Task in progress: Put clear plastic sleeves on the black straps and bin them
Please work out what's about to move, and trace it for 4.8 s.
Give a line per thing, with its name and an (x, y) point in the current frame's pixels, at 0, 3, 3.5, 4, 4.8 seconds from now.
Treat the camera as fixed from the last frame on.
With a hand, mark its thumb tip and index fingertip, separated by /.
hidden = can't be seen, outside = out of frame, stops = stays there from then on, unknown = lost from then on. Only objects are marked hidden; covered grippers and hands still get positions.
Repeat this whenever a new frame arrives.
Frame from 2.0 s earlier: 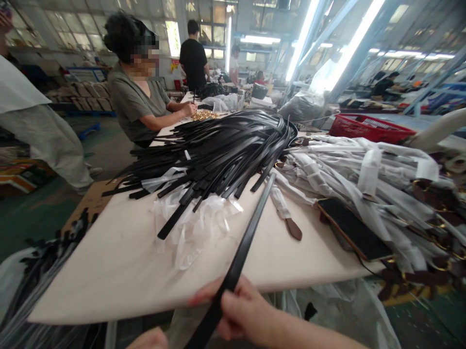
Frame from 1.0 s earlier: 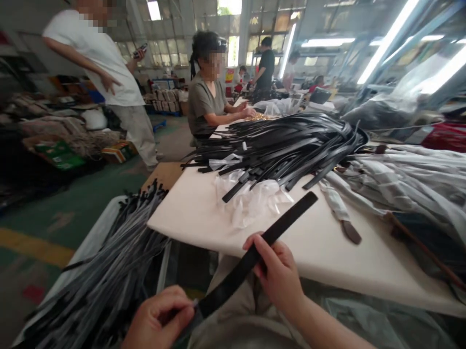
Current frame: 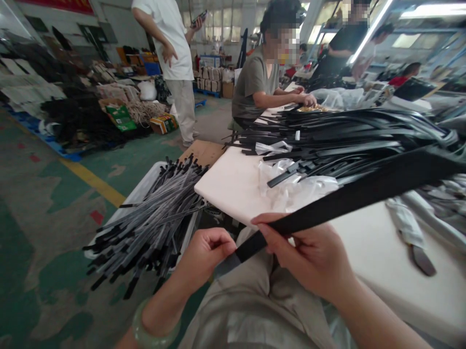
black strap: hidden outside outside (459, 147) outside
clear plastic sleeve: hidden (465, 272) (391, 240) (341, 218) (335, 217)
left hand: (242, 243)/(232, 258) (318, 192)/(328, 191) (331, 201)/(350, 197) (355, 211)/(339, 224) (346, 223)/(333, 213)
right hand: (261, 230)/(250, 231) outside (437, 311)/(426, 308) (356, 189)/(353, 200) (436, 205)/(409, 208)

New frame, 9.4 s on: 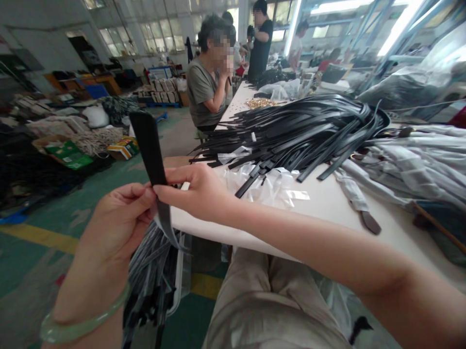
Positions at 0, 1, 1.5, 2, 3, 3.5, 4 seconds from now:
black strap: (158, 184) (157, 230) hidden hidden hidden hidden hidden
clear plastic sleeve: (167, 233) (156, 235) hidden hidden hidden hidden hidden
left hand: (165, 197)/(148, 196) (155, 228)/(161, 243) unknown
right hand: (154, 186)/(149, 196) (165, 197)/(165, 183) (296, 203)/(294, 201) (303, 207)/(299, 188) (368, 262)/(346, 246) unknown

